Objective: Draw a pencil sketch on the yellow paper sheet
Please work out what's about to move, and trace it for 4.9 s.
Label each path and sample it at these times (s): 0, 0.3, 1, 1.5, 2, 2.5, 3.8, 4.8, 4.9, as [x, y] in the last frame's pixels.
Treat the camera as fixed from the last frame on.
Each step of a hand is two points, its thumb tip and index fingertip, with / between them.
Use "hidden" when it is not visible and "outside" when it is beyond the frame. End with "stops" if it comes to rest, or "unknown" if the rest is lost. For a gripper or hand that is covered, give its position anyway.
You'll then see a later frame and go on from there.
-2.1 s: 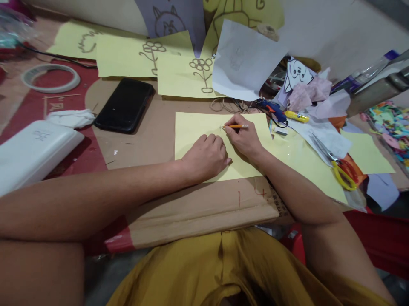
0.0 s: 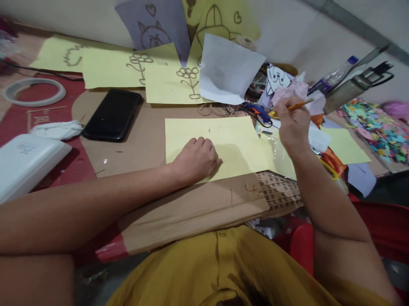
orange pencil: [294, 107] [271, 131] [234, 126] [223, 130] [219, 129] [219, 121] [242, 102] [239, 117] [233, 113]
small eraser with blue sleeve: [267, 133] [265, 133] [225, 128] [215, 129] [213, 128] [213, 119] [233, 100] [246, 119] [248, 121]
right hand: [278, 103]/[275, 112] [268, 129]/[268, 126] [222, 132]/[218, 127] [214, 129]/[207, 129] [216, 128]/[207, 130] [218, 119]/[207, 119] [231, 104]/[229, 98] [222, 111]/[224, 115] [215, 110]/[218, 110]

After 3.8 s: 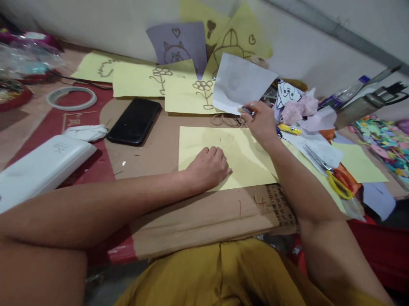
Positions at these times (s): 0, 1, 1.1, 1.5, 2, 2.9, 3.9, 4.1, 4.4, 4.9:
orange pencil: [253, 114] [252, 129] [247, 125] [223, 133] [236, 132] [250, 130] [242, 132] stops
small eraser with blue sleeve: [245, 111] [257, 130] [258, 132] [263, 140] stops
left hand: [229, 168]/[219, 161] [230, 168]/[220, 157] [229, 168]/[219, 159] [228, 168]/[221, 154] [228, 168]/[219, 158] [213, 143]/[198, 124] [225, 164]/[218, 148] [226, 164]/[218, 145] [226, 161]/[219, 141] [224, 161]/[219, 149]
right hand: [243, 115]/[241, 110] [236, 122]/[237, 126] [230, 121]/[232, 121] [214, 132]/[210, 131] [226, 128]/[224, 127] [241, 122]/[240, 122] [231, 128]/[234, 128] [232, 128]/[235, 127] stops

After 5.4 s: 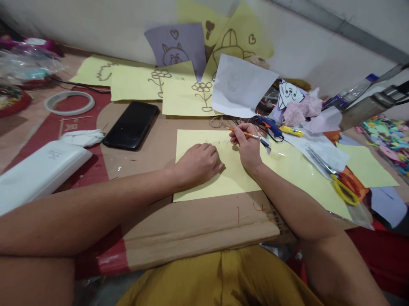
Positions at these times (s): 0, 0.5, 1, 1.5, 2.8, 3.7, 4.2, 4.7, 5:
orange pencil: [245, 133] [234, 140] [233, 143] stops
right hand: [236, 127]/[237, 131] [226, 136]/[229, 142] [225, 140]/[229, 145] stops

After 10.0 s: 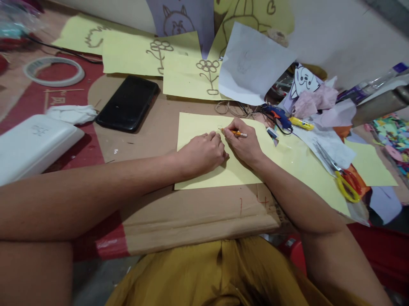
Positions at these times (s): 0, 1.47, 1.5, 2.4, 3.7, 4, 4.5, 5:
orange pencil: [233, 132] [240, 136] [241, 136] [240, 131] [242, 134] stops
right hand: [225, 129]/[231, 137] [232, 132]/[239, 139] [233, 132]/[239, 139] [231, 128]/[235, 134] [233, 131]/[238, 138] stops

